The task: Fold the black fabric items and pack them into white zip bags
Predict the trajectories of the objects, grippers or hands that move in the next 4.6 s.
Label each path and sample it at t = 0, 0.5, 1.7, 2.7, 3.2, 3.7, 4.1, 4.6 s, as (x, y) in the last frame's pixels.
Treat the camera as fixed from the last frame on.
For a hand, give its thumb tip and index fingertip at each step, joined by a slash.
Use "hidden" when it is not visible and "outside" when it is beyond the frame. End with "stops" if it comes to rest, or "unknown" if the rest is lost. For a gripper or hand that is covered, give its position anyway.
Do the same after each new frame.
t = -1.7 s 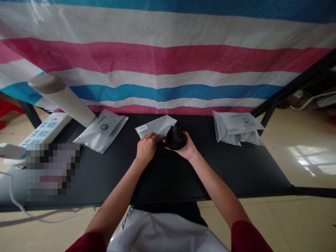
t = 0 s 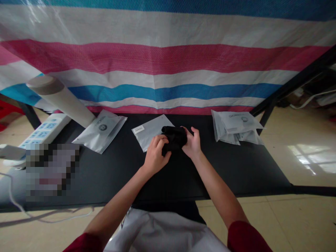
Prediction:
black fabric item: (174, 138) (174, 152) (174, 161) (175, 159) (176, 164) (174, 161) (175, 160) (175, 159)
left hand: (170, 150)/(170, 144) (177, 170)/(174, 155) (175, 194)/(182, 186) (172, 186)/(184, 181) (182, 206)/(185, 189) (179, 186)/(179, 175) (174, 175)/(175, 174) (175, 180)/(176, 171)
right hand: (189, 127)/(181, 129) (180, 142)/(180, 148) (174, 143)/(170, 136) (175, 142)/(170, 139) (174, 148)/(170, 148) (173, 151)/(169, 151) (173, 151)/(169, 151) (174, 150)/(172, 152)

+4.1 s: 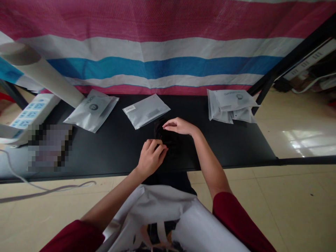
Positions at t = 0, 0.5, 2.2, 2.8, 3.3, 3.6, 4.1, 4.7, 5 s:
white zip bag: (146, 111) (146, 111) (146, 111) (146, 111) (146, 111) (146, 111) (139, 105) (142, 109) (152, 107)
black fabric item: (166, 137) (167, 136) (163, 127) (162, 117) (160, 116) (153, 111) (164, 110) (166, 116) (159, 128)
left hand: (165, 150)/(166, 148) (166, 154)/(168, 147) (151, 121)/(151, 113) (149, 118)/(151, 116) (158, 122)/(158, 116) (154, 113)/(156, 113) (150, 113)/(148, 115) (148, 120)/(150, 122) (150, 117)/(153, 118)
right hand: (165, 129)/(161, 129) (166, 127)/(164, 130) (168, 135)/(168, 124) (165, 125)/(164, 116) (170, 108)/(164, 117) (168, 110)/(162, 113) (169, 108)/(164, 110) (168, 113)/(167, 113) (161, 127)/(157, 122)

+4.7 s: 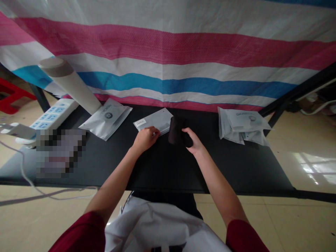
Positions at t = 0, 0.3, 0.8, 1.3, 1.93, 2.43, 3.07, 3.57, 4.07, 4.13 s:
white zip bag: (155, 122) (167, 122) (166, 124) (170, 126) (165, 128) (165, 124) (165, 134) (203, 164) (256, 169) (256, 169)
black fabric item: (178, 132) (170, 142) (175, 140) (176, 135) hidden hidden hidden hidden hidden hidden
white zip bag: (107, 119) (107, 119) (107, 119) (107, 119) (107, 119) (107, 119) (107, 119) (107, 119) (115, 128) (121, 135)
left hand: (159, 133)/(160, 135) (163, 131)/(165, 131) (169, 135)/(170, 135) (172, 137)/(173, 135) (172, 137)/(173, 133) (173, 143)/(174, 143) (178, 151)/(182, 152) (167, 146)/(165, 133) (130, 124)/(123, 115) (136, 130)/(130, 120)
right hand: (181, 129)/(179, 129) (172, 142)/(168, 137) (176, 134)/(176, 134) (176, 131)/(178, 126) (169, 136)/(165, 135) (173, 146)/(177, 140) (176, 136)/(184, 133) (229, 164)/(236, 166) unknown

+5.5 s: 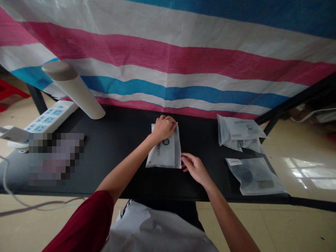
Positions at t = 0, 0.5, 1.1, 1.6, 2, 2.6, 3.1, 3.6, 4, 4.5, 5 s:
white zip bag: (164, 147) (163, 141) (166, 146) (167, 147) (169, 152) stops
black fabric item: hidden hidden hidden (190, 137) (177, 136) (170, 133) (172, 132) (173, 137) (162, 136) stops
left hand: (175, 127)/(175, 124) (170, 135)/(165, 125) (176, 142)/(167, 126) (177, 145)/(172, 130) (165, 133)/(161, 122) (151, 134)/(155, 126) (154, 132)/(155, 132) (166, 144)/(164, 136) (132, 124)/(136, 127) (153, 133)/(154, 136) (163, 142)/(161, 135)
right hand: (181, 159)/(178, 159) (175, 132)/(176, 130) (171, 142)/(174, 132) (190, 134)/(189, 132) (190, 129)/(188, 135) (195, 133)/(193, 133) (194, 131)/(193, 133) (204, 128)/(203, 142) (192, 130)/(190, 140) (193, 132)/(193, 125) (193, 129)/(190, 129)

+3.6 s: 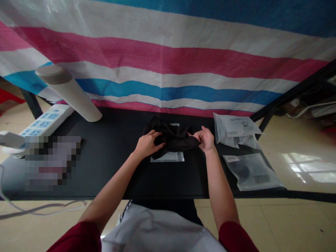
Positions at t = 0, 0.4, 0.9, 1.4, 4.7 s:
black fabric item: (171, 137) (159, 136) stops
left hand: (164, 143)/(162, 135) (129, 125)/(133, 128) (150, 133)/(151, 136) (160, 142)/(158, 135) unknown
right hand: (200, 126)/(200, 140) (189, 128)/(187, 139) (189, 131)/(189, 124) (190, 128)/(187, 128) (175, 145)/(183, 128)

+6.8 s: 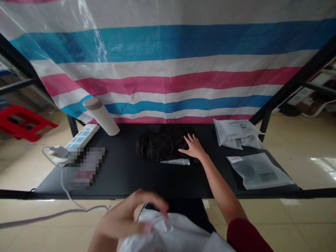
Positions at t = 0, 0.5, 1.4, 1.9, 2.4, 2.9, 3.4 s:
black fabric item: (165, 143) (168, 142) (176, 143) (176, 135) (174, 136) (173, 138) (174, 141)
right hand: (179, 151)/(184, 136) (177, 151)/(183, 137) (195, 162)/(192, 152) (192, 134)/(194, 139) (191, 135)/(192, 129) (190, 140)/(191, 130) (193, 138)/(189, 133)

